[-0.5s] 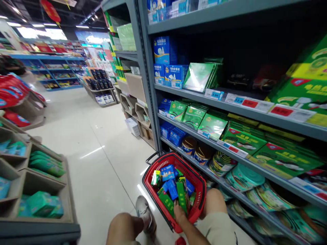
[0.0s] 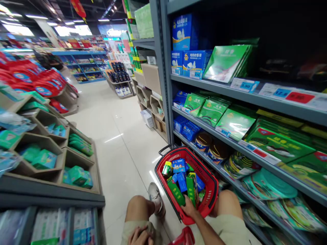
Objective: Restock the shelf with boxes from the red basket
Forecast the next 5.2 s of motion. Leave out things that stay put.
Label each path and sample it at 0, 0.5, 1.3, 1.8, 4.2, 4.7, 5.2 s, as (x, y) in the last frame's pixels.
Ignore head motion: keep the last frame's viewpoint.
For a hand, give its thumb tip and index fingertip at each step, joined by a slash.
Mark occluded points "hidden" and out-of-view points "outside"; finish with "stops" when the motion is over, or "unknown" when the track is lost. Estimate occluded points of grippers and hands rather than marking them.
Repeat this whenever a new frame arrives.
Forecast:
green and yellow mosquito repellent box: (176, 193) (170, 187) (195, 140) (244, 100) (194, 243) (199, 243) (198, 240)
right hand: (182, 207)/(181, 197) (175, 198)/(177, 189) (228, 124)/(216, 131) unknown

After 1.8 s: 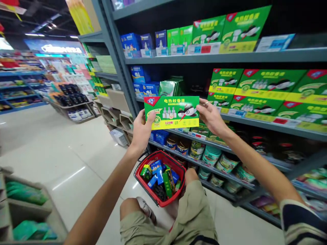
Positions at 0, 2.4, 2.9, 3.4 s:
green and yellow mosquito repellent box: (172, 112) (169, 199) (174, 197) (174, 196)
left hand: (154, 113)/(153, 109) (168, 197)/(169, 200) stops

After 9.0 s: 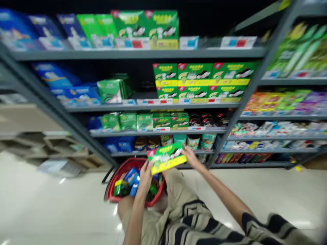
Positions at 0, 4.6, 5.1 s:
green and yellow mosquito repellent box: (167, 158) (207, 183) (179, 169)
right hand: (177, 161)/(173, 158) (220, 190)/(219, 178) (184, 164)/(189, 162)

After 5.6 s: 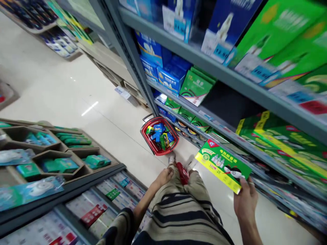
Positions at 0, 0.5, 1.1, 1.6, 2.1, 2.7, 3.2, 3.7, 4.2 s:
green and yellow mosquito repellent box: (223, 166) (239, 184) (282, 236) (286, 238) (281, 229) hidden outside outside outside
left hand: (173, 173)/(172, 176) (203, 151)/(198, 148) (258, 220)/(244, 202) (280, 230)/(263, 215) (267, 221)/(243, 198) unknown
right hand: (239, 176)/(242, 171) (278, 209)/(269, 186) outside/(308, 233) outside/(297, 231) outside/(300, 224) unknown

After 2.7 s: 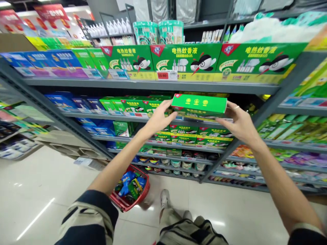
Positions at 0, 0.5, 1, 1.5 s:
green and yellow mosquito repellent box: (199, 107) (187, 110) stops
left hand: (176, 112)/(178, 100) (168, 106)/(173, 96) (167, 111)/(171, 101) (167, 110)/(172, 101)
right hand: (216, 119)/(220, 101) (200, 114)/(200, 107) (201, 115)/(200, 104) (201, 116)/(201, 105)

